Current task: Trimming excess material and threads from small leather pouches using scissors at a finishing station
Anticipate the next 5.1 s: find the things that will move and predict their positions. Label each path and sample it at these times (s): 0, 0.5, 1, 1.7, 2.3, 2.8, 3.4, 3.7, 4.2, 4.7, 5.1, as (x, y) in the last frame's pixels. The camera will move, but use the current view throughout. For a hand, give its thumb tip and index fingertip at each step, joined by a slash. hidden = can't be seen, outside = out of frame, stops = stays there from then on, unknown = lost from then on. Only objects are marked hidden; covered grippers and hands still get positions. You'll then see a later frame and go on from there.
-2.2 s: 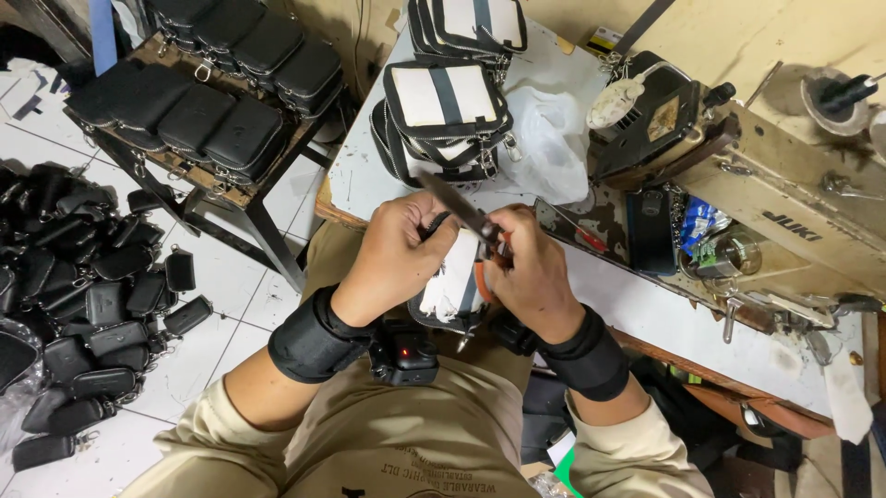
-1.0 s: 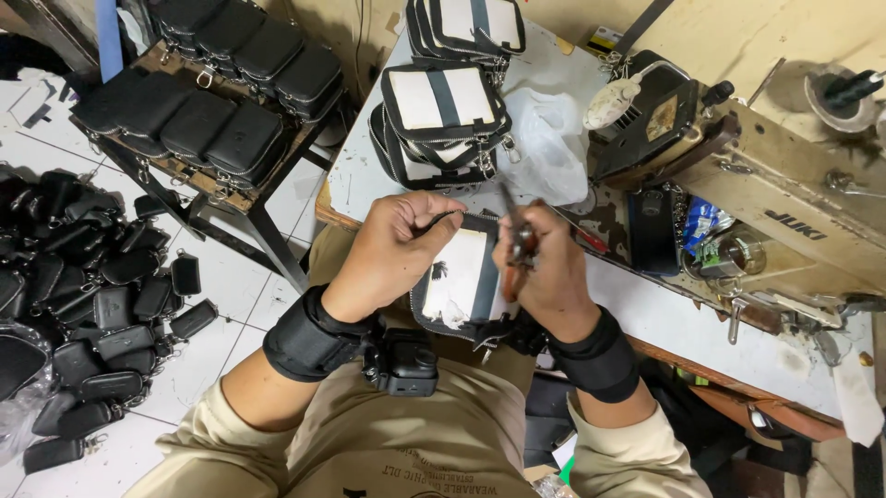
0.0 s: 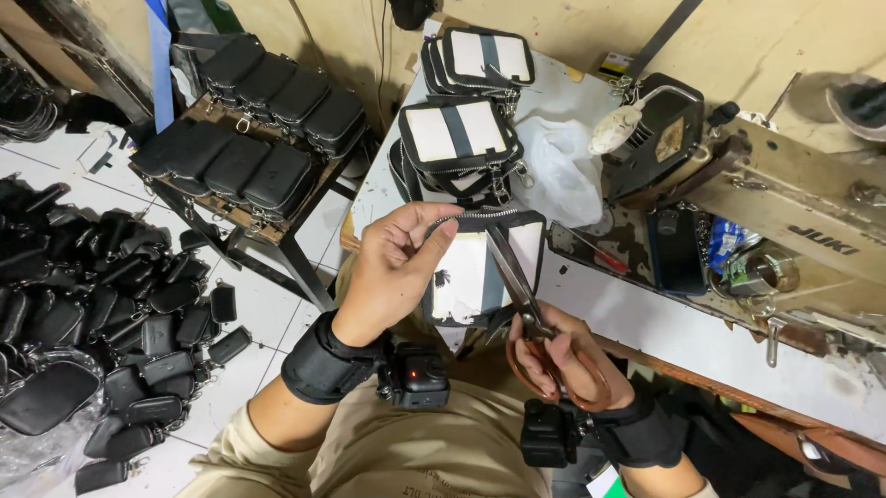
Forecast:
red-handled scissors: (534, 318) (537, 311) (532, 310) (544, 299) (570, 282) (618, 251) (609, 254) (596, 246) (563, 275) stops
black zip pouch with white striped back: (483, 268) (485, 271) (483, 272) (482, 277) (505, 265) (550, 254) (538, 260) (529, 256) (411, 166) (438, 66) (449, 143)
left hand: (453, 225)/(463, 212) (456, 227)/(467, 217) (457, 227)/(468, 218) (457, 231)/(465, 217) (447, 203)/(473, 205) (483, 260)/(479, 215) (472, 237)/(472, 213) (471, 233)/(463, 205) (362, 152)/(356, 139) (407, 40)/(415, 36) (465, 190)/(478, 179)
right hand: (557, 341)/(502, 332) (555, 337)/(509, 335) (555, 339)/(508, 341) (522, 331)/(545, 301) (535, 280)/(556, 268) (573, 254)/(590, 231) (555, 266)/(578, 237) (557, 248)/(564, 230) (566, 298)/(561, 267) stops

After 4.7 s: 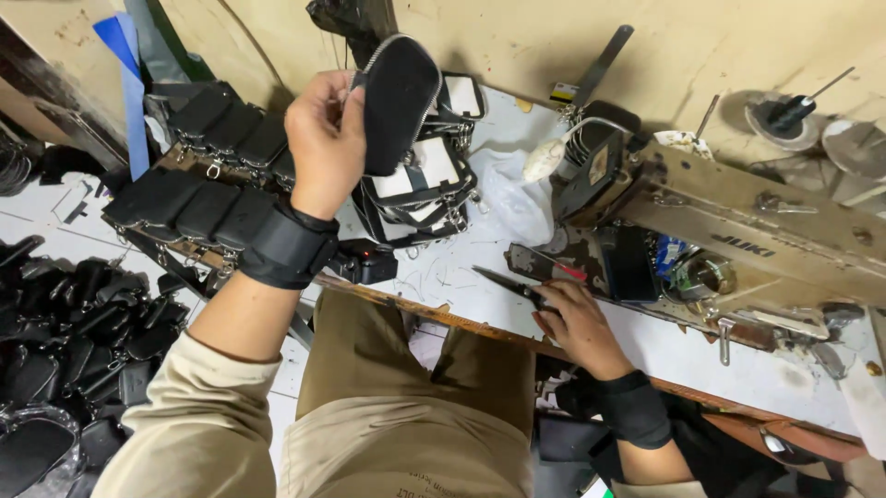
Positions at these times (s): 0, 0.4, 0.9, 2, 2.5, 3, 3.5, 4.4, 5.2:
black zip pouch with white striped back: (396, 104) (417, 171) (419, 181) (428, 207) (429, 207) (424, 201) (432, 159) (437, 124) (437, 124)
loose stack of black-and-white pouches: (415, 187) (415, 187) (415, 187) (415, 187) (409, 182) (410, 186) (419, 166) (426, 148) (426, 148)
stack of black-and-white pouches: (457, 104) (457, 104) (457, 104) (437, 116) (442, 132) (443, 121) (395, 1) (403, 212) (414, 224)
left hand: (355, 90)/(362, 85) (430, 218)/(441, 206) (382, 204)/(379, 182) (410, 108)/(391, 90) (432, 125)/(405, 118) (431, 123)/(414, 109) (387, 10)/outside (383, 209)/(377, 193) (391, 102)/(381, 101)
right hand: (544, 311)/(534, 287) (541, 313)/(531, 285) (540, 309)/(530, 284) (532, 329)/(529, 300) (424, 265)/(391, 201) (406, 229)/(384, 204) (422, 192)/(399, 150) (458, 178)/(458, 160) (475, 306)/(475, 270)

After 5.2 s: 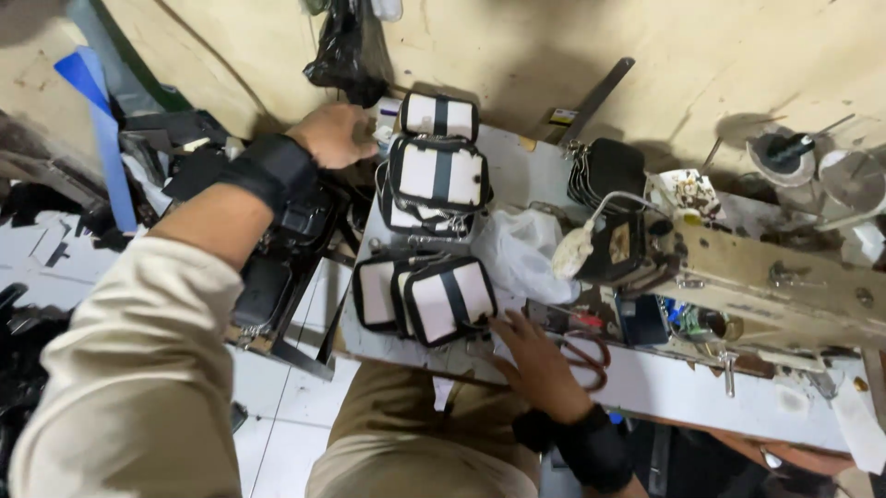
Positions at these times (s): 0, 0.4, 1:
left hand: (380, 148)/(367, 143) (416, 135)/(407, 109) (405, 150)/(418, 97)
right hand: (494, 357)/(489, 320) (499, 380)/(497, 343) (510, 384)/(502, 344)

